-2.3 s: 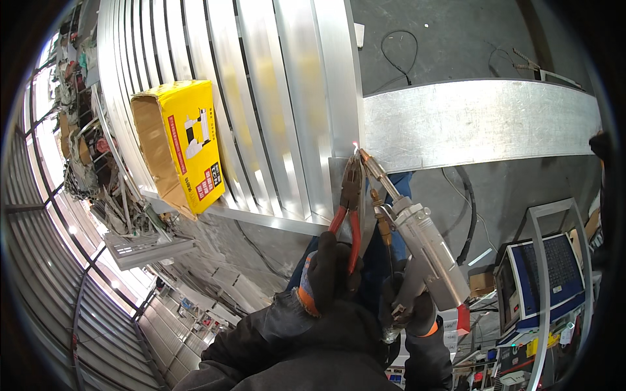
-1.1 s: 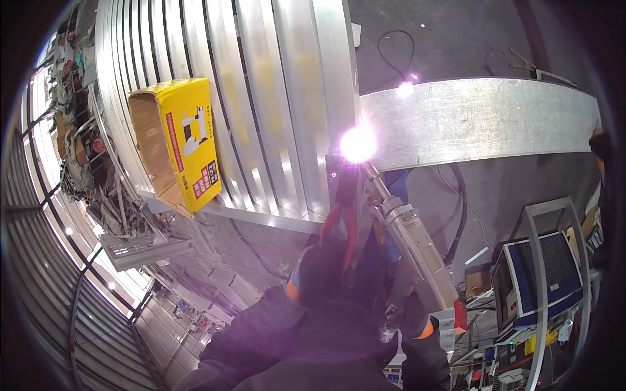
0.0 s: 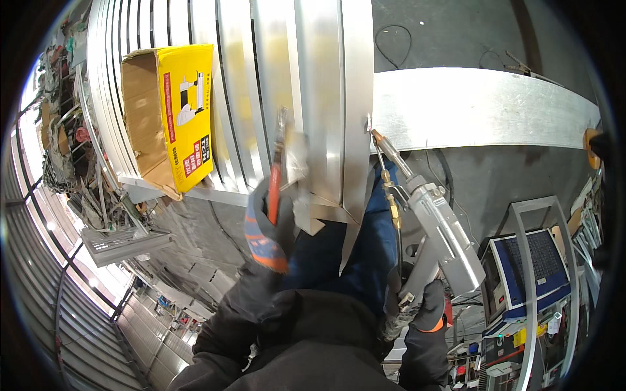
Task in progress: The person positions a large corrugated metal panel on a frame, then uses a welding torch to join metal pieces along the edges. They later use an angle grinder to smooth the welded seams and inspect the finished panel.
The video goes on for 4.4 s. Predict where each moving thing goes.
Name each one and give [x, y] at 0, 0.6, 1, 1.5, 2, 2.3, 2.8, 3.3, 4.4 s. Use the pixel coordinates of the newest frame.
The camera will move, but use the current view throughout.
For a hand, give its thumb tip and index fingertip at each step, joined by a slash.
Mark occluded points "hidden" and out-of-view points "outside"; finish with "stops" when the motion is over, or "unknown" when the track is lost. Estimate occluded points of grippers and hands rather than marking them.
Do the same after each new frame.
red-handled pliers: [278, 164] [232, 144] [236, 143] [236, 143] [237, 144] [236, 145] [235, 146] [243, 144] [249, 146]
silver handheld welding gun: [438, 223] [424, 232] [441, 221] [432, 218] [422, 221] [424, 224] [419, 230] [338, 249] [307, 197]
bent sheet-metal spacer jig: [300, 182] [290, 163] stops
left hand: [290, 200]/[275, 183] [233, 170]/[213, 155] [234, 160]/[219, 149] [234, 159]/[221, 151] [233, 155]/[226, 155] [233, 159]/[228, 150] [234, 158]/[227, 152] [242, 162]/[226, 147] [245, 158]/[235, 149]
right hand: [437, 285]/[396, 279] [410, 291]/[391, 265] [437, 284]/[392, 274] [420, 279]/[386, 275] [410, 274]/[393, 250] [414, 271]/[386, 266] [406, 279]/[385, 270] [327, 295]/[344, 261] [285, 241]/[309, 218]

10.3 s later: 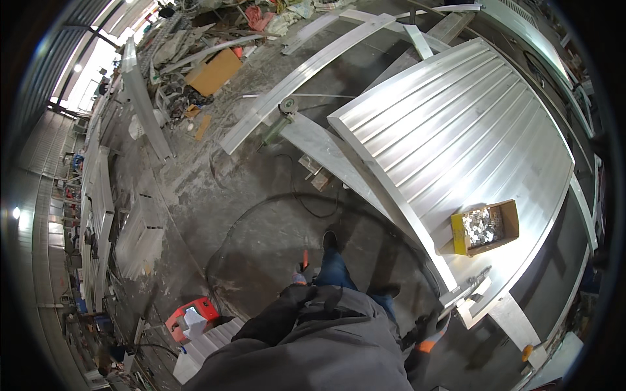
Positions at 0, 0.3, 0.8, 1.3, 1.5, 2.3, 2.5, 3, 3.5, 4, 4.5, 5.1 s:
red-handled pliers: [304, 260] [278, 225] [295, 168] [310, 146] [311, 148] [330, 133] [318, 134] [308, 128] [311, 131] [314, 126] stops
silver handheld welding gun: [458, 296] [411, 233] [441, 168] [439, 161] stops
small shiny metal fitting: hidden hidden hidden hidden hidden hidden [351, 123] [336, 106] [343, 107] [343, 116] stops
left hand: [311, 265]/[309, 266] [275, 233]/[279, 230] [293, 172]/[297, 175] [308, 154]/[308, 160] [310, 154]/[310, 160] [316, 142]/[318, 145] [300, 139]/[309, 138] [277, 129]/[296, 120] [278, 129]/[294, 124] [282, 126]/[297, 118] [280, 125]/[300, 116] [292, 128]/[301, 126]
right hand: [437, 310]/[442, 306] [400, 256]/[403, 258] [425, 181]/[431, 192] [474, 231]/[476, 234] [465, 246]/[469, 250] [429, 200]/[429, 198] [354, 123]/[358, 125] [337, 108]/[343, 106] [343, 110]/[349, 109] [344, 113]/[349, 112] [348, 108]/[342, 109] [355, 131]/[353, 133]

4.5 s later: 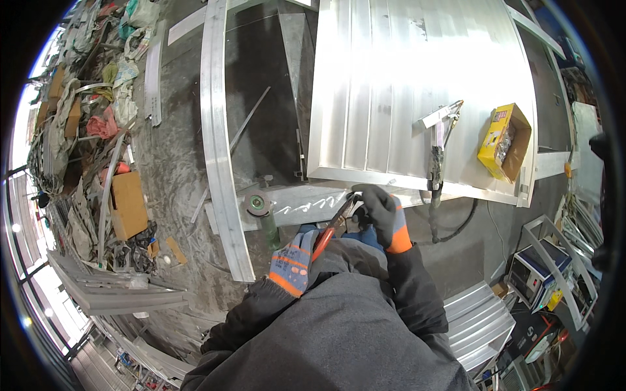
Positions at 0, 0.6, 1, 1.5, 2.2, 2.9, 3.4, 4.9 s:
red-handled pliers: [332, 226] [321, 218] [316, 207] [324, 214] [324, 208] [281, 224] [296, 212] [302, 154]
bent sheet-metal spacer jig: [524, 184] [524, 184] [524, 184] [523, 180] [424, 217] [313, 153] [306, 149] [319, 136]
small shiny metal fitting: [354, 196] [336, 182] [323, 170] [333, 182] [325, 172] [278, 195] [296, 180] [307, 129]
left hand: [307, 260]/[311, 231] [319, 249]/[316, 231] [323, 231]/[320, 226] [331, 231]/[323, 218] [334, 241]/[329, 239] [298, 247]/[287, 240] [307, 234]/[295, 230] [316, 176]/[300, 168]
right hand: [367, 191]/[355, 192] [364, 181]/[357, 178] [495, 208]/[499, 208] [522, 191]/[525, 190] [435, 219]/[436, 212] [330, 162]/[325, 154] [325, 164]/[319, 153] [328, 134]/[331, 136]

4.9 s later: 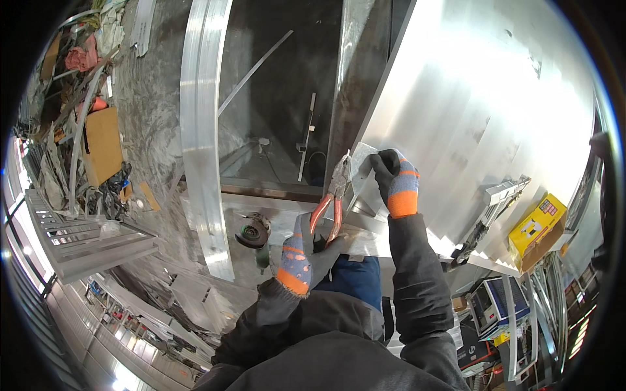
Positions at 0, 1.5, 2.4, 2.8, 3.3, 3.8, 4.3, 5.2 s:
red-handled pliers: [333, 195] [370, 183] [356, 179] [347, 179] [345, 177] [339, 176] stops
silver handheld welding gun: [501, 195] [501, 195] [501, 195] [497, 194] [497, 193] [441, 234] [421, 214] [413, 212]
bent sheet-metal spacer jig: [363, 168] [350, 166] [366, 178] stops
small shiny metal fitting: [349, 153] [376, 141] [366, 138] [364, 138] [364, 137] [364, 137] [369, 136] hidden
left hand: [345, 241]/[324, 216] [375, 229]/[349, 199] [359, 222]/[343, 181] [352, 217]/[339, 178] [350, 216]/[336, 177] [342, 218]/[326, 179] [341, 223]/[326, 178] [341, 224]/[325, 180]
right hand: [373, 158]/[375, 160] [382, 142]/[378, 140] [481, 216]/[495, 215] [476, 220]/[487, 220] [482, 212]/[487, 215] [440, 277]/[402, 254] [424, 257]/[379, 236] [406, 254]/[375, 236]

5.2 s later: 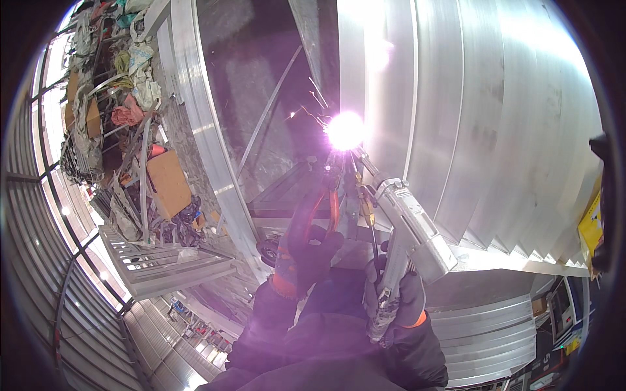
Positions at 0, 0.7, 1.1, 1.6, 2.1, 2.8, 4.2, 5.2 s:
red-handled pliers: [330, 192] [330, 192] [326, 202] [321, 173] [308, 226] [319, 236] [316, 239] [219, 133]
silver handheld welding gun: [410, 221] [405, 226] [411, 226] [406, 225] [398, 229] [417, 221] [402, 251] [276, 211]
left hand: [334, 241]/[314, 195] [335, 239]/[319, 196] [312, 238]/[315, 225] [351, 210]/[320, 200] [327, 252]/[307, 244] [336, 258]/[321, 253] [325, 263]/[319, 261] [226, 155]/[217, 150]
right hand: [410, 276]/[380, 253] [401, 278]/[382, 254] [415, 273]/[389, 251] [420, 274]/[391, 245] [410, 282]/[384, 249] [430, 271]/[396, 240] [406, 302]/[379, 271] [274, 247]/[300, 224]

